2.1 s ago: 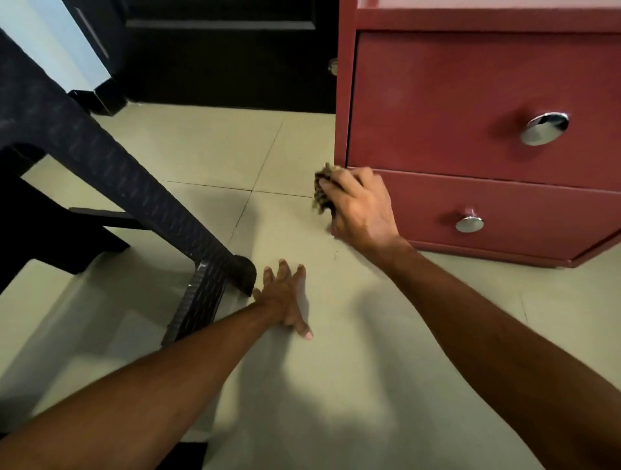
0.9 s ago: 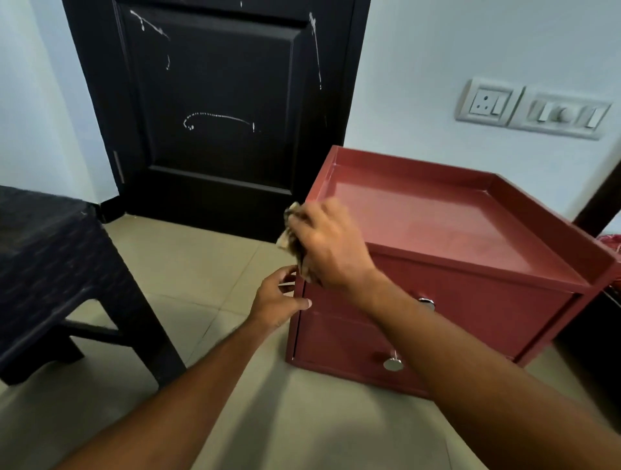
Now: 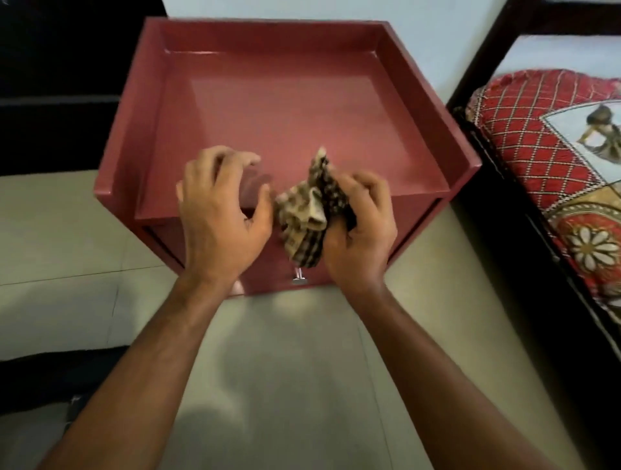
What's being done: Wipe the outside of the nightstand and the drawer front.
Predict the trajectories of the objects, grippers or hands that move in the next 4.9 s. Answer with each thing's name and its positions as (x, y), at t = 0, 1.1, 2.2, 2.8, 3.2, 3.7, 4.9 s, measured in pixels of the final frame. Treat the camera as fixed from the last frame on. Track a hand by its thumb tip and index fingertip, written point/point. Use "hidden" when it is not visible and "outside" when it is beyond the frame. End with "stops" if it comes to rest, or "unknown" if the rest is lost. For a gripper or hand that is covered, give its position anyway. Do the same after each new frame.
checkered cleaning cloth: (310, 210) (435, 120) (399, 111) (394, 217) (390, 193) (377, 236) (361, 109)
left hand: (271, 185)/(263, 164) (395, 65)/(397, 60) (393, 62)/(404, 68) (401, 59)/(419, 54) (403, 75)/(403, 81) (402, 73)/(403, 81) (391, 29)/(404, 35)
right hand: (350, 214)/(337, 171) (447, 128)/(435, 131) (405, 112)/(397, 109) (398, 209)/(392, 208) (401, 204)/(397, 196) (378, 233)/(371, 229) (363, 124)/(361, 113)

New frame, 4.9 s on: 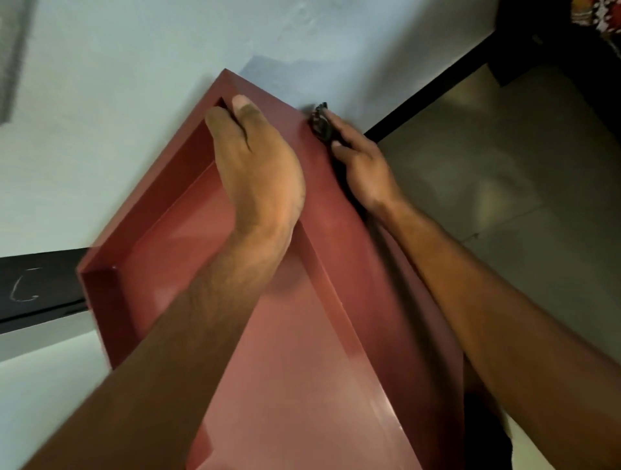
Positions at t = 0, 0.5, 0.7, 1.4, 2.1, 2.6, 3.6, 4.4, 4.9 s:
checkered cleaning cloth: (323, 126) (295, 114) (379, 170) (322, 135) (368, 271) (435, 363) (429, 387) (350, 180) (386, 193)
left hand: (238, 102)/(262, 111) (237, 105)/(263, 118) (243, 107)/(267, 124) (236, 109)/(256, 125) (311, 261)/(315, 253) (367, 299)/(370, 297) (370, 292)/(383, 266) (419, 294)/(377, 304) (388, 218)/(330, 251)
right hand: (337, 154)/(329, 124) (316, 139)/(311, 100) (375, 164)/(375, 156) (325, 160)/(314, 125) (362, 275)/(347, 221) (438, 382)/(425, 334) (441, 422)/(420, 363) (362, 215)/(350, 177) (378, 198)/(369, 182)

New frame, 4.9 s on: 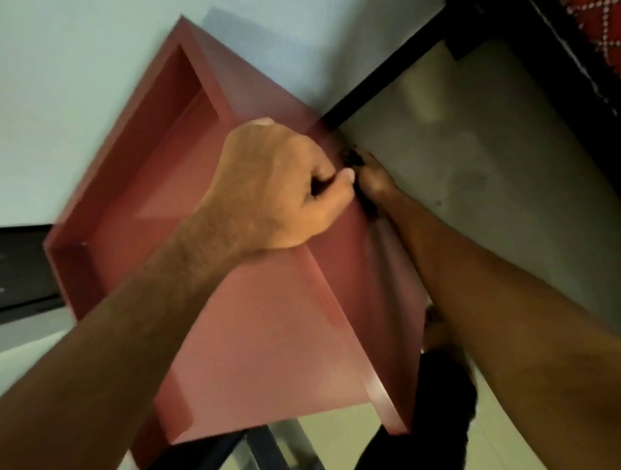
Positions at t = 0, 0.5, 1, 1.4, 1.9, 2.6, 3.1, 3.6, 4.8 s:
checkered cleaning cloth: (353, 164) (351, 149) (281, 166) (330, 212) (397, 323) outside (104, 395) (94, 371) (99, 360)
left hand: (339, 154)/(287, 186) (280, 73)/(251, 115) (293, 22)/(291, 30) (327, 80)/(315, 106) (396, 234)/(379, 237) (55, 455)/(61, 445) (82, 402)/(89, 369) (85, 345)/(99, 325) (80, 347)/(89, 323)
right hand: (346, 168)/(337, 154) (342, 148)/(337, 142) (279, 151)/(258, 114) (336, 231)/(326, 193) (404, 351)/(388, 305) outside/(132, 456) (102, 410)/(107, 378) (92, 382)/(105, 353) (94, 368)/(107, 367)

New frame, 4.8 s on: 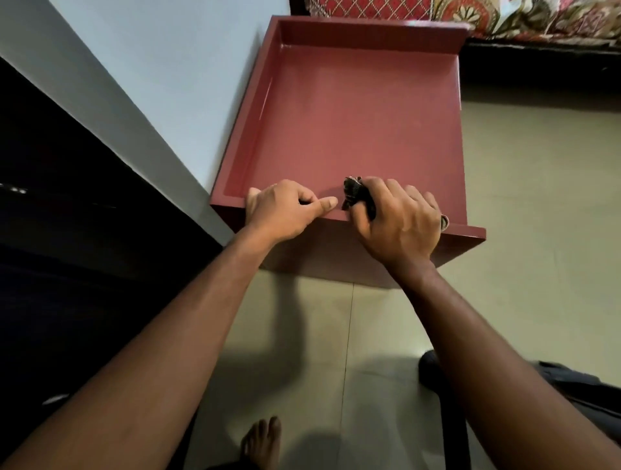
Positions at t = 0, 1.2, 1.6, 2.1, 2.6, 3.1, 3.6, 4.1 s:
checkered cleaning cloth: (359, 195) (296, 262) (309, 269) (298, 266) (335, 228) (396, 219) (447, 224) (425, 244)
left hand: (338, 193)/(311, 219) (272, 202)/(272, 197) (268, 198)/(270, 192) (269, 198)/(269, 191) (285, 207)/(284, 196) (294, 250)/(306, 228) (317, 251)/(342, 234) (314, 253)/(342, 236)
right hand: (365, 197)/(371, 189) (287, 279)/(288, 271) (304, 289)/(305, 283) (292, 284)/(290, 271) (334, 262)/(317, 249) (385, 247)/(397, 225) (413, 242)/(454, 234) (395, 250)/(431, 239)

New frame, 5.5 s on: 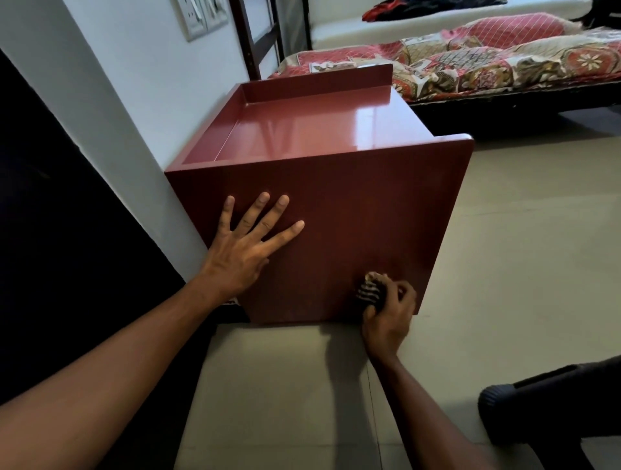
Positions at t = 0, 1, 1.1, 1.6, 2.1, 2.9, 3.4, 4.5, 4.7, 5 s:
checkered cleaning cloth: (375, 292) (300, 308) (302, 306) (344, 311) (338, 303) (361, 260) (367, 287) (415, 300) (331, 320) (382, 317)
left hand: (258, 254)/(295, 216) (225, 258)/(266, 215) (227, 258)/(266, 216) (238, 257)/(276, 227) (248, 273)/(295, 247) (269, 276)/(321, 249) (285, 280)/(338, 257) (284, 272)/(334, 259) (268, 272)/(316, 260) (265, 274)/(314, 261)
right hand: (373, 313)/(378, 279) (290, 331)/(291, 328) (288, 331)/(296, 330) (348, 335)/(353, 331) (343, 325)/(344, 320) (368, 274)/(349, 255) (374, 295)/(358, 276) (405, 306)/(420, 300) (329, 324)/(335, 311) (383, 325)/(392, 316)

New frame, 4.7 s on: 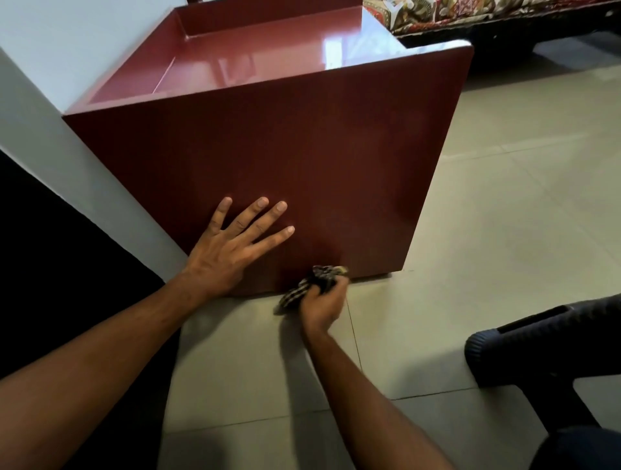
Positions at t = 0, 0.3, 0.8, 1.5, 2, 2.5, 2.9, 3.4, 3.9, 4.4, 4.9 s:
checkered cleaning cloth: (312, 285) (366, 277) (286, 257) (185, 190) (166, 148) (236, 88) (319, 209) (369, 213) (372, 257) (366, 269) (390, 263)
left hand: (235, 240)/(289, 221) (232, 243)/(287, 223) (190, 265)/(220, 217) (148, 254)/(155, 251) (140, 237)/(146, 232) (191, 226)/(168, 171) (230, 249)/(235, 173) (267, 240)/(297, 175) (277, 240)/(314, 187) (265, 241)/(304, 189) (254, 237)/(299, 194)
right hand: (310, 290)/(316, 275) (368, 285)/(376, 275) (292, 266)/(291, 243) (188, 221)/(162, 205) (174, 182)/(136, 165) (238, 136)/(201, 103) (326, 233)/(294, 224) (360, 244)/(353, 199) (354, 267)/(386, 257) (361, 269)/(386, 268) (379, 267)/(402, 259)

